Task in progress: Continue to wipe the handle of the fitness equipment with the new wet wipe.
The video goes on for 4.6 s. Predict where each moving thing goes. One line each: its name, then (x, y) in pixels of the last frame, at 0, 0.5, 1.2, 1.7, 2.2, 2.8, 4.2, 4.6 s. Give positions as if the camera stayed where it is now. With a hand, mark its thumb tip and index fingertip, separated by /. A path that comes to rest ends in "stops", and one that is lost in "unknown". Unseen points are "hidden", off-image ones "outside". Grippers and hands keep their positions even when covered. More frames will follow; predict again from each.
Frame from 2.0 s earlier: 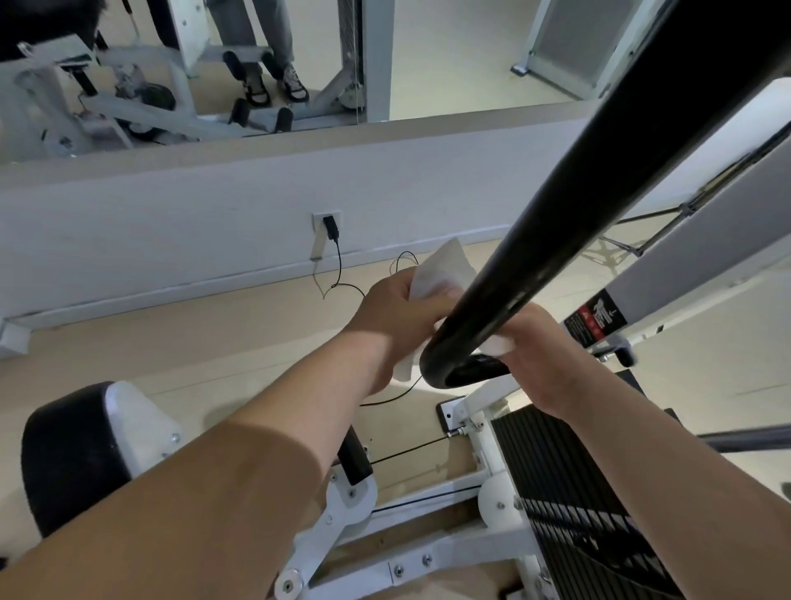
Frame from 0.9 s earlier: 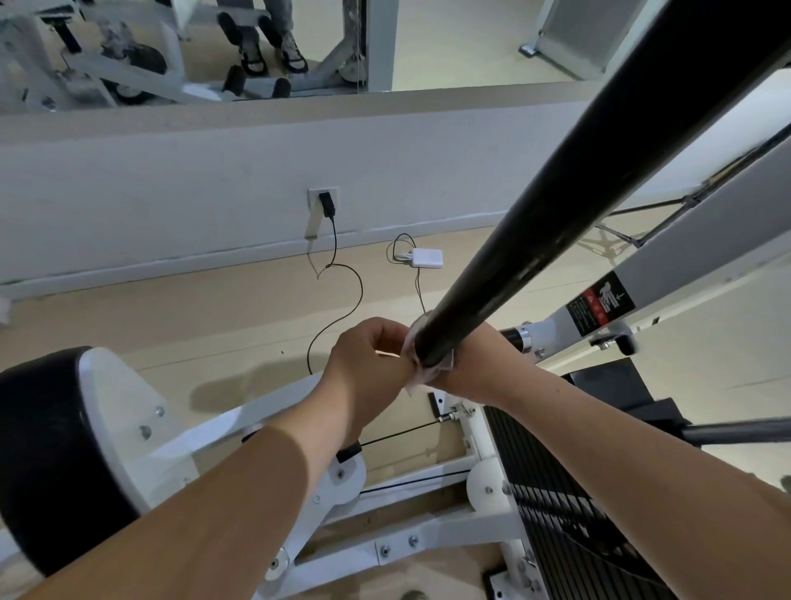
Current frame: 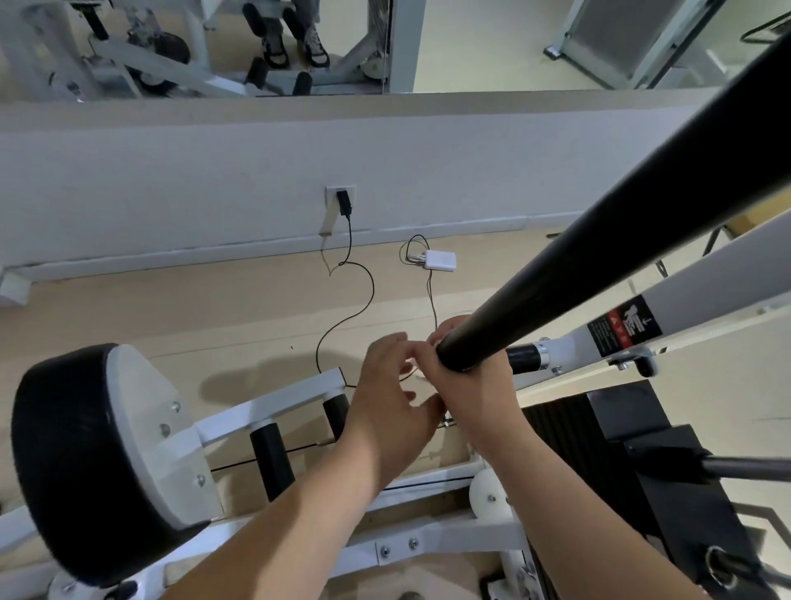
white wet wipe: (438, 364) (447, 377) (454, 374) (508, 323) (532, 256) (565, 233) hidden hidden
left hand: (443, 393)/(438, 348) (414, 369)/(434, 370) (416, 363)/(441, 361) (478, 290)/(503, 289) (522, 244)/(538, 195) (525, 237)/(593, 215) unknown
right hand: (418, 353)/(431, 343) (481, 358)/(467, 353) (485, 344)/(466, 358) (567, 287)/(525, 296) (500, 286)/(512, 244) (537, 262)/(549, 234) unknown

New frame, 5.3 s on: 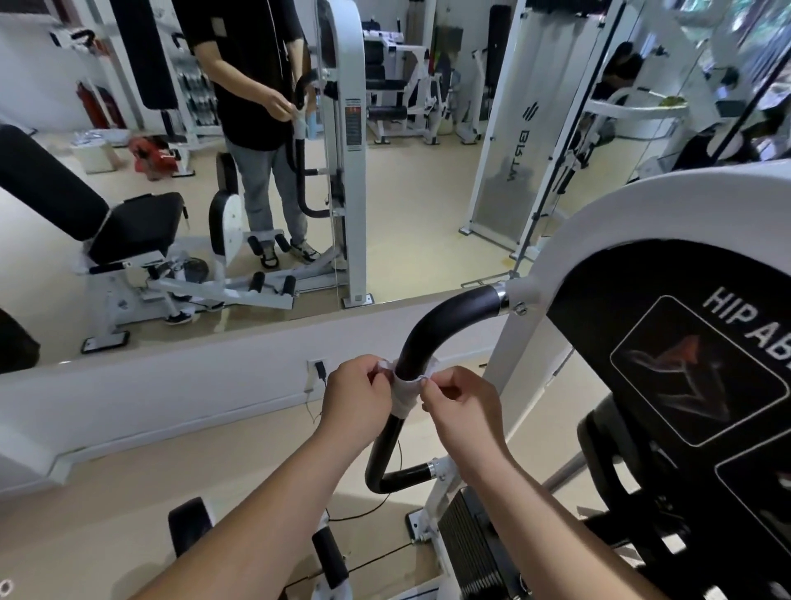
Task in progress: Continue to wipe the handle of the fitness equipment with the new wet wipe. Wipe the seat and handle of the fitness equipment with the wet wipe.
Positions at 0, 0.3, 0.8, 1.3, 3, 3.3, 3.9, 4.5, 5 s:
white wet wipe: (405, 392) (415, 362) (487, 300) (503, 301) (473, 352) (496, 299) (430, 483) outside outside
left hand: (378, 371)/(395, 379) (392, 331)/(410, 339) (465, 280)/(474, 281) (499, 289)/(487, 290) (483, 262)/(479, 310) (493, 301)/(490, 305) (408, 449)/(410, 477) outside outside
right hand: (427, 381)/(429, 394) (444, 351)/(436, 362) (496, 339)/(479, 364) (557, 215)/(564, 212) unknown

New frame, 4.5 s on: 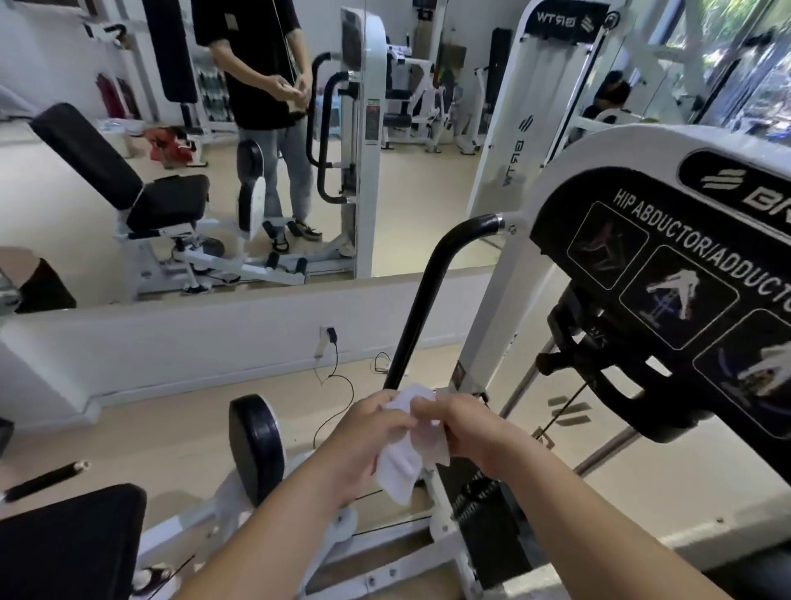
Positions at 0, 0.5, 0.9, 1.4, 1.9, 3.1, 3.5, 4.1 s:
white wet wipe: (409, 443) outside outside outside outside outside outside outside
left hand: (412, 425)/(421, 409) outside/(330, 594) outside outside outside outside outside outside
right hand: (410, 410)/(406, 421) (379, 538)/(375, 562) outside outside outside outside outside outside

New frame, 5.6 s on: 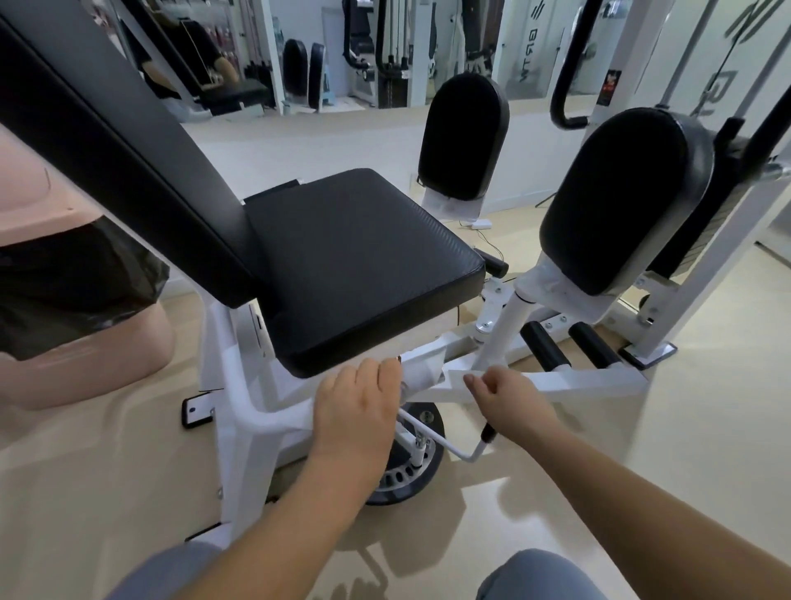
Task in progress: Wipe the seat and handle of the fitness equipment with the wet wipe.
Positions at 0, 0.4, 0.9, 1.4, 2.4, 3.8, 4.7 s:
white wet wipe: (419, 374) (404, 381) (394, 384) (378, 394) (438, 383) (401, 439) (420, 444)
left hand: (391, 395)/(393, 370) (399, 417)/(387, 400) (399, 434)/(380, 409) (376, 433)/(363, 412) (453, 329)/(436, 347) (444, 441)/(455, 425) (391, 405)/(401, 404)
right hand: (468, 373)/(480, 399) (436, 333)/(439, 371) (437, 336)/(437, 372) (440, 341)/(439, 371) (482, 359)/(468, 375) (486, 376)/(464, 390) (528, 400)/(514, 398)

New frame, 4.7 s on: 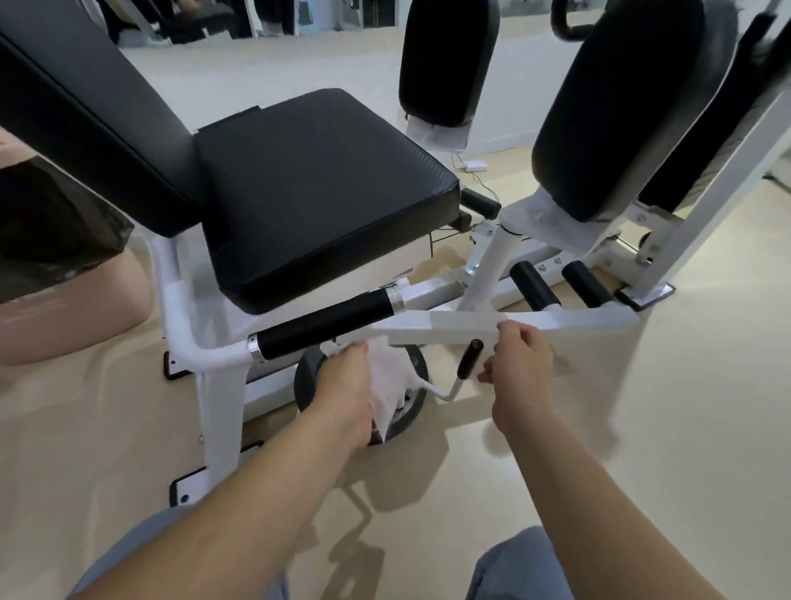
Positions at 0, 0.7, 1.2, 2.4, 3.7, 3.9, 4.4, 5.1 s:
white wet wipe: (389, 381) (473, 365) (476, 370) (528, 310) hidden outside outside (181, 50)
left hand: (356, 342)/(369, 342) (507, 357)/(481, 377) (516, 365)/(487, 381) (531, 219)/(535, 263) unknown
right hand: (505, 333)/(491, 332) (467, 406)/(467, 421) (470, 414)/(459, 417) (508, 412)/(494, 416) unknown

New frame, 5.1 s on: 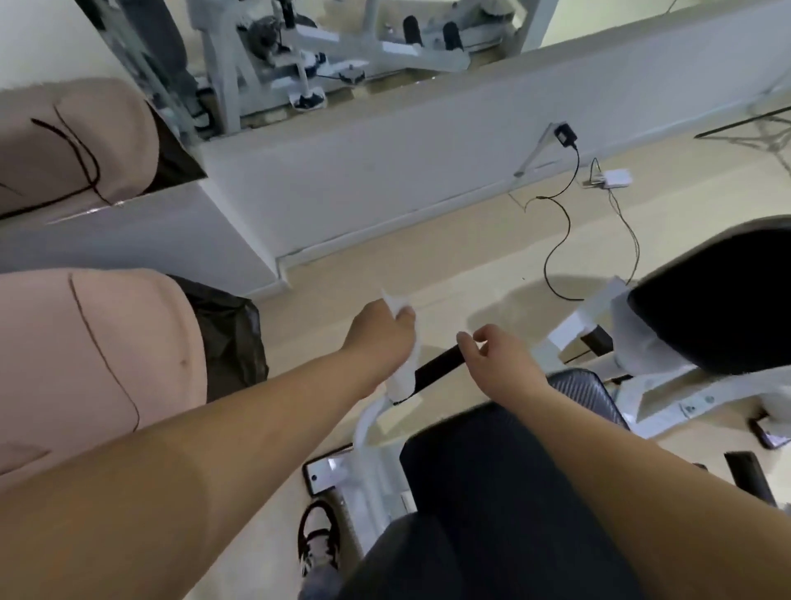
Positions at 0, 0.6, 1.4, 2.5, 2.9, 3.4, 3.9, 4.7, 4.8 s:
white wet wipe: (403, 356) (431, 366) (420, 399) (444, 369) (453, 357) (450, 364) (434, 369) (437, 366) (451, 366)
left hand: (406, 303)/(402, 323) (444, 380)/(425, 356) (441, 339)/(434, 378) (423, 377)/(442, 352) (447, 368)/(445, 366) (414, 400)/(426, 373) (422, 387)/(414, 374) (413, 379)/(421, 368) (432, 369)/(438, 362)
right hand: (462, 331)/(471, 341) (471, 342)/(480, 361) stops

